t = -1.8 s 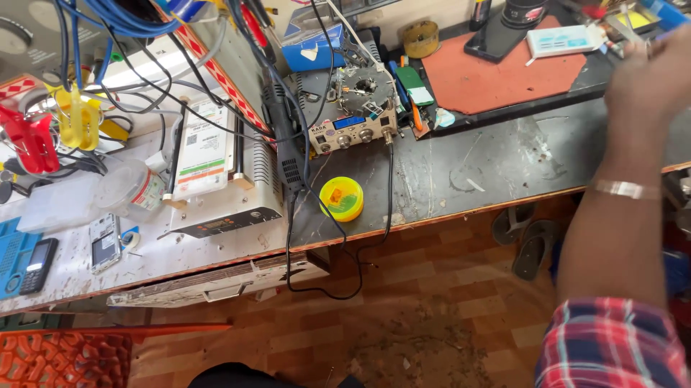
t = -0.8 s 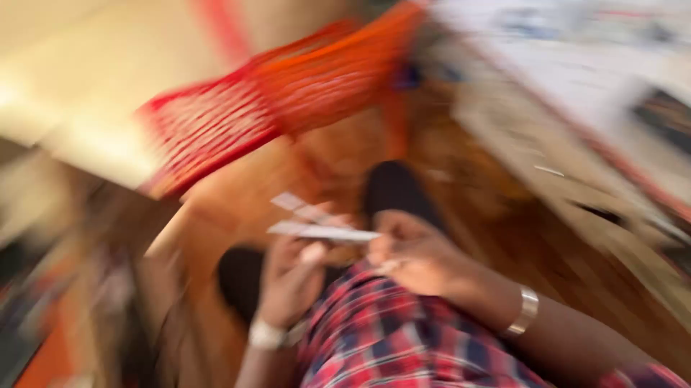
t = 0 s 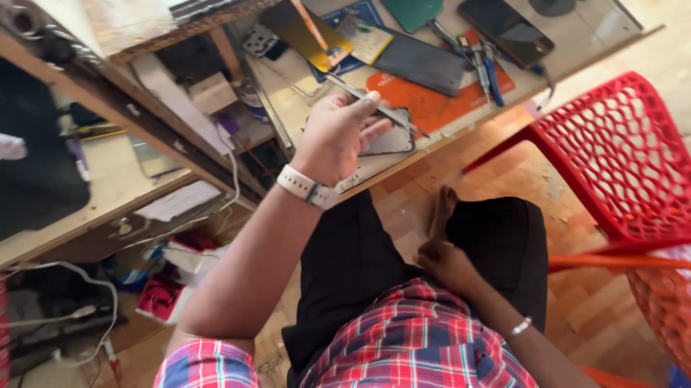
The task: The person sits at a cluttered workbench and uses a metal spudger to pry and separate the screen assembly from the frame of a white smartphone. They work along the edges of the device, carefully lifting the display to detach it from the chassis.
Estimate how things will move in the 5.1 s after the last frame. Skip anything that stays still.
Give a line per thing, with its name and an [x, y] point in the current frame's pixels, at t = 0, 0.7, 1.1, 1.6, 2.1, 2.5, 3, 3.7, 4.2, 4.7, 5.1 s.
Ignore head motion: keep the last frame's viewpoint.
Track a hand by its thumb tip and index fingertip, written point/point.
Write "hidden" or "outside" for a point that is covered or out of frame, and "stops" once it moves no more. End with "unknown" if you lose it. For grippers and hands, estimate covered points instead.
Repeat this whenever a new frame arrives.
white smartphone frame: [387, 134] [387, 134] [387, 134] [387, 134] [387, 134] [387, 134] [356, 148] [351, 158] [332, 164] [316, 166] [318, 167]
flat-handled metal blade tool: [369, 102] [356, 110] [356, 110] [356, 110] [356, 110] [356, 110] [356, 110] [365, 106] [374, 103] [434, 166] [433, 167]
thin double-ended metal spudger: [382, 110] [366, 107] stops
left hand: [371, 99]/[375, 101] [371, 219]/[353, 213] [372, 210]/[357, 204] [367, 195]/[356, 197] [365, 193]/[353, 196] [362, 194]/[351, 195] [339, 185]/[324, 125] [334, 191]/[292, 141] [273, 148]/[262, 121] [278, 127]/[278, 117] [278, 133]/[278, 121]
right hand: [407, 252]/[412, 246] [372, 266]/[370, 260] [371, 219]/[371, 210] [361, 233]/[358, 211] [431, 178]/[425, 166] [407, 108]/[395, 107] [412, 111]/[396, 94] [380, 115]/[376, 102] [396, 109]/[396, 98] [409, 169]/[413, 157] [409, 171]/[415, 162]

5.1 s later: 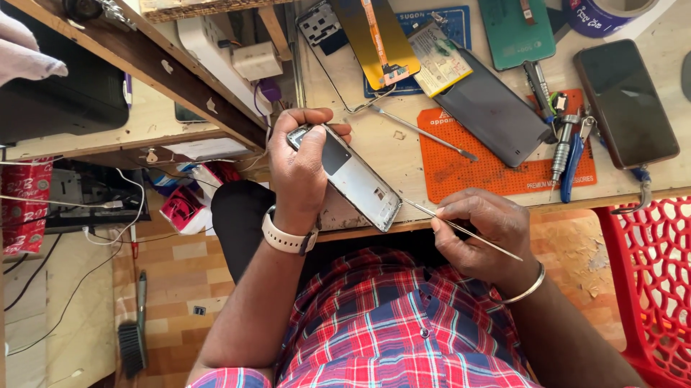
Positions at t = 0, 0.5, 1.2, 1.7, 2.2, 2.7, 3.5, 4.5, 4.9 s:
flat-handled metal blade tool: [462, 228] [460, 226] [456, 216] [467, 196] [464, 213] [466, 216] [455, 224] [456, 236] [456, 241]
right hand: [435, 220]/[446, 214] [435, 217]/[445, 213] [438, 215]/[434, 198] [451, 203]/[453, 185] [445, 218]/[441, 202] [447, 220]/[442, 205] [431, 222]/[426, 208] [431, 229]/[425, 213] [430, 232]/[425, 217]

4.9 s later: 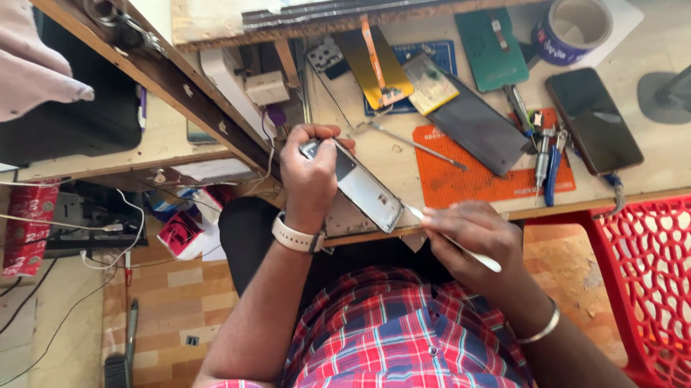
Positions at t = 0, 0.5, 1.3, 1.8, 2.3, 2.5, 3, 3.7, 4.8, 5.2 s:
flat-handled metal blade tool: [453, 239] [454, 238] [442, 227] [451, 229] [454, 233] [448, 230] [443, 222] [457, 239] [445, 225] [450, 234]
right hand: [430, 234]/[424, 219] [432, 229]/[434, 214] [418, 220]/[419, 207] [427, 221]/[428, 208] [430, 226]/[432, 211] [425, 220]/[425, 207] [422, 216]/[421, 203] [430, 224]/[429, 212] [421, 216]/[419, 203] [425, 223]/[423, 209]

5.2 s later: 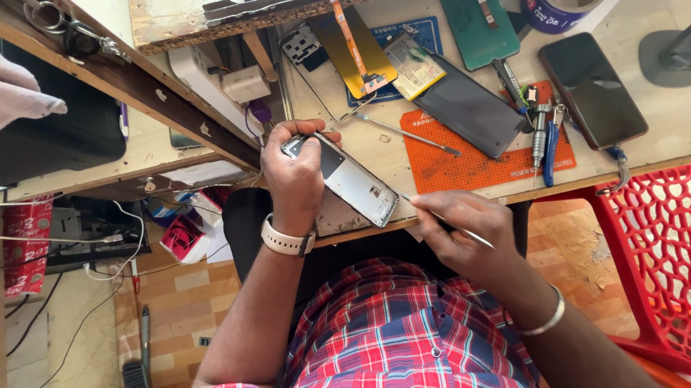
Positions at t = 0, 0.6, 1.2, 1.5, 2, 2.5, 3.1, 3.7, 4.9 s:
flat-handled metal blade tool: [446, 221] [423, 207] [426, 208] [442, 210] [452, 205] [448, 206] [436, 209] [439, 210] [439, 214]
right hand: [420, 211]/[416, 197] [399, 199]/[397, 185] [403, 201]/[400, 186] [416, 204]/[414, 188] [413, 199]/[415, 188] [413, 202]/[415, 192] [400, 198]/[403, 188] stops

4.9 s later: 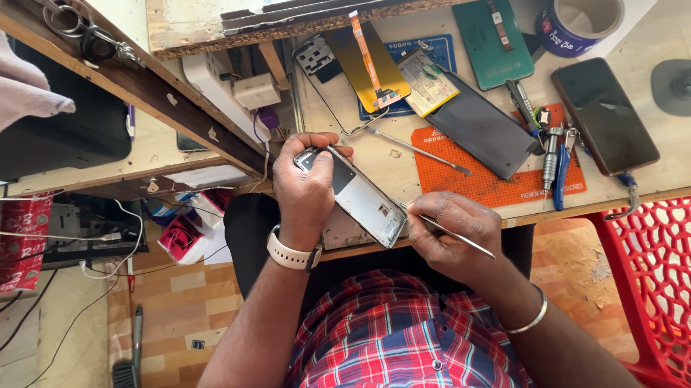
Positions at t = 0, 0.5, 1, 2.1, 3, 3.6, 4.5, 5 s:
flat-handled metal blade tool: [447, 231] [444, 227] [442, 230] [447, 191] [447, 206] [459, 210] [457, 213] [446, 210]
right hand: [409, 216]/[414, 205] [409, 214]/[413, 203] [407, 214]/[410, 205] [413, 192]/[408, 177] [407, 200]/[408, 190] [418, 204]/[417, 200] [416, 205]/[417, 199] [408, 201]/[407, 193]

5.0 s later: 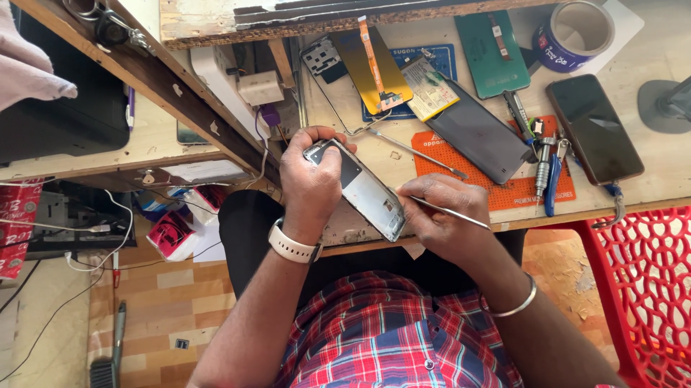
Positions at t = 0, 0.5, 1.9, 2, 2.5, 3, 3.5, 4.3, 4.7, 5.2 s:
flat-handled metal blade tool: [441, 209] [440, 208] [443, 211] [444, 212] [450, 211] [445, 212] [437, 209] [407, 204] [412, 196] [421, 216]
right hand: [404, 199]/[403, 192] [404, 200]/[403, 192] [406, 201]/[407, 193] [407, 202]/[408, 194] [408, 201]/[410, 194] [408, 203]/[409, 195] [400, 199]/[399, 190] [391, 191]/[388, 181] [389, 187]/[390, 177] [396, 205]/[398, 192]

